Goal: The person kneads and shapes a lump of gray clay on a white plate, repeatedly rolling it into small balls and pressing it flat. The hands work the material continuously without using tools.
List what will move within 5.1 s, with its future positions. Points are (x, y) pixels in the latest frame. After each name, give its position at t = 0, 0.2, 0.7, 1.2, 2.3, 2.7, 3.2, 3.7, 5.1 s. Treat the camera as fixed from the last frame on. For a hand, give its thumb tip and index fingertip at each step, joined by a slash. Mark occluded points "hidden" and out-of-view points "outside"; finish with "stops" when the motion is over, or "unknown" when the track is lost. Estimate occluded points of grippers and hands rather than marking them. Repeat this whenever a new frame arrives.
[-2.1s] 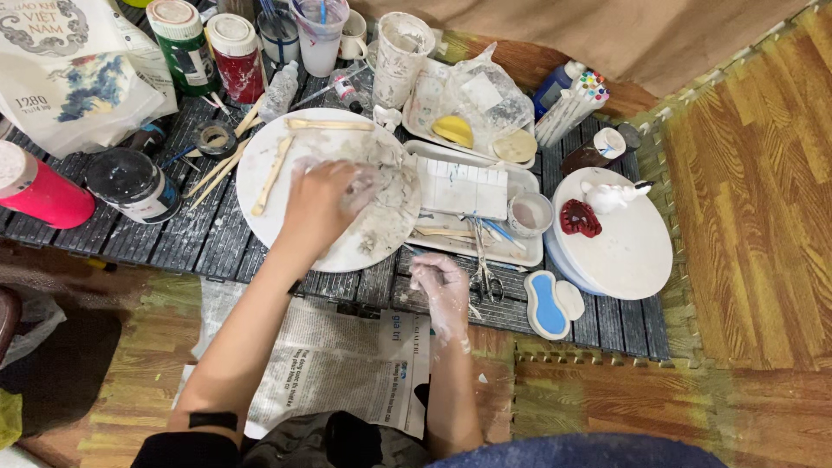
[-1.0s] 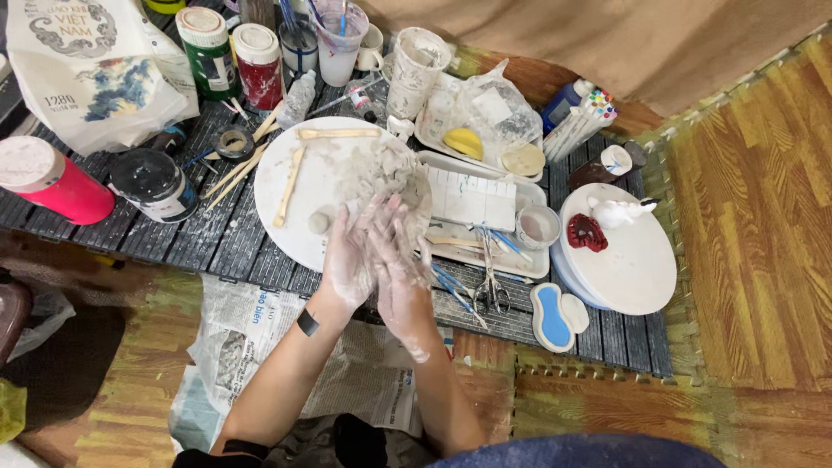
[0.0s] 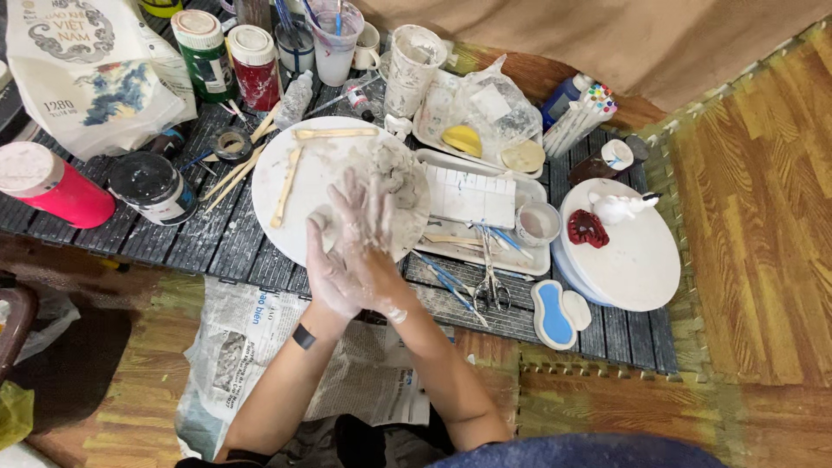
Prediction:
rough chunk of gray clay: hidden hidden (411, 185) (372, 256) (388, 277) (378, 275) hidden hidden hidden
left hand: (305, 222)/(358, 189) (313, 206)/(357, 182) (308, 205)/(349, 181) (296, 208)/(342, 182) (293, 221)/(340, 208) (309, 225)/(354, 213) (325, 232)/(368, 214) (275, 223)/(333, 185) (311, 175)/(372, 160)
right hand: (317, 250)/(336, 184) (368, 187)/(372, 159) (391, 175)/(399, 168) (345, 256)/(345, 248) (354, 281)/(359, 269) (346, 276)/(353, 266) (351, 220)/(350, 185) (294, 212)/(305, 163) (360, 235)/(357, 219)

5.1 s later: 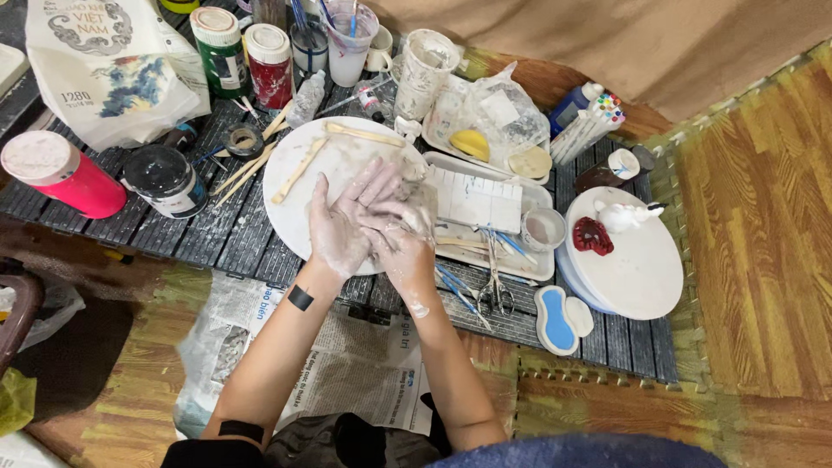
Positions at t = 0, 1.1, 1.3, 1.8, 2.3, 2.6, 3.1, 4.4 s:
rough chunk of gray clay: hidden (408, 241) (399, 247) (393, 251) (385, 255) stops
left hand: (323, 173)/(382, 160) (360, 279)/(356, 255) (362, 274)/(353, 248) (367, 271)/(358, 247) (358, 266)/(350, 248) (355, 263)/(355, 244) (344, 255)/(351, 238) (351, 258)/(352, 237)
right hand: (368, 234)/(366, 218) (385, 238)/(373, 222) (385, 244)/(377, 230) (385, 255)/(383, 237) (374, 267)/(375, 239) (372, 266)/(377, 240) (372, 266)/(376, 240) (362, 264)/(376, 237)

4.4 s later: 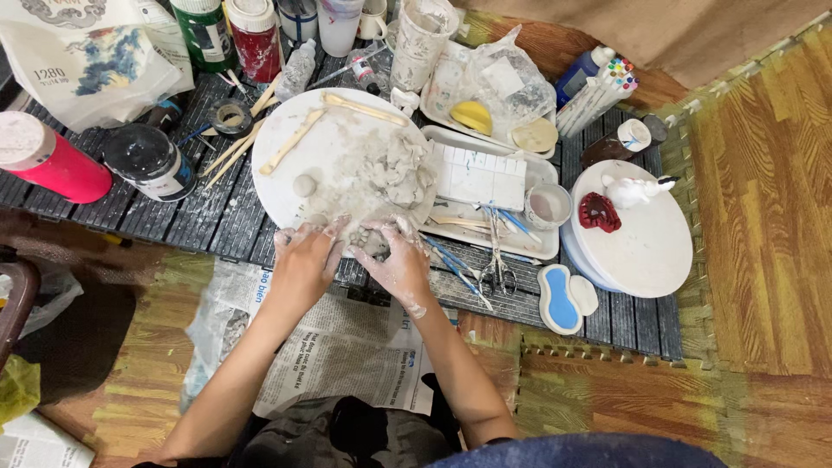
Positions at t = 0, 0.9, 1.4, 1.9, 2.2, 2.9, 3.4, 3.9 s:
small gray clay ball: hidden hidden (351, 230) (376, 225) (376, 225) (404, 186) (405, 167) (416, 167)
rough chunk of gray clay: (370, 242) (372, 239) hidden hidden hidden (444, 198) (451, 185) (451, 186)
left hand: (340, 247)/(340, 225) (326, 243)/(314, 217) (352, 244)/(358, 214) (366, 255)/(364, 213) (353, 253)/(353, 227) (375, 223)/(374, 208) (414, 198)/(412, 182) (416, 199)/(412, 178)
right hand: (352, 252)/(367, 224) (353, 251)/(369, 226) (391, 229)/(383, 216) (395, 228)/(389, 217) (450, 199)/(441, 189) (419, 200)/(426, 174) (431, 192)/(426, 164) (429, 194)/(428, 166)

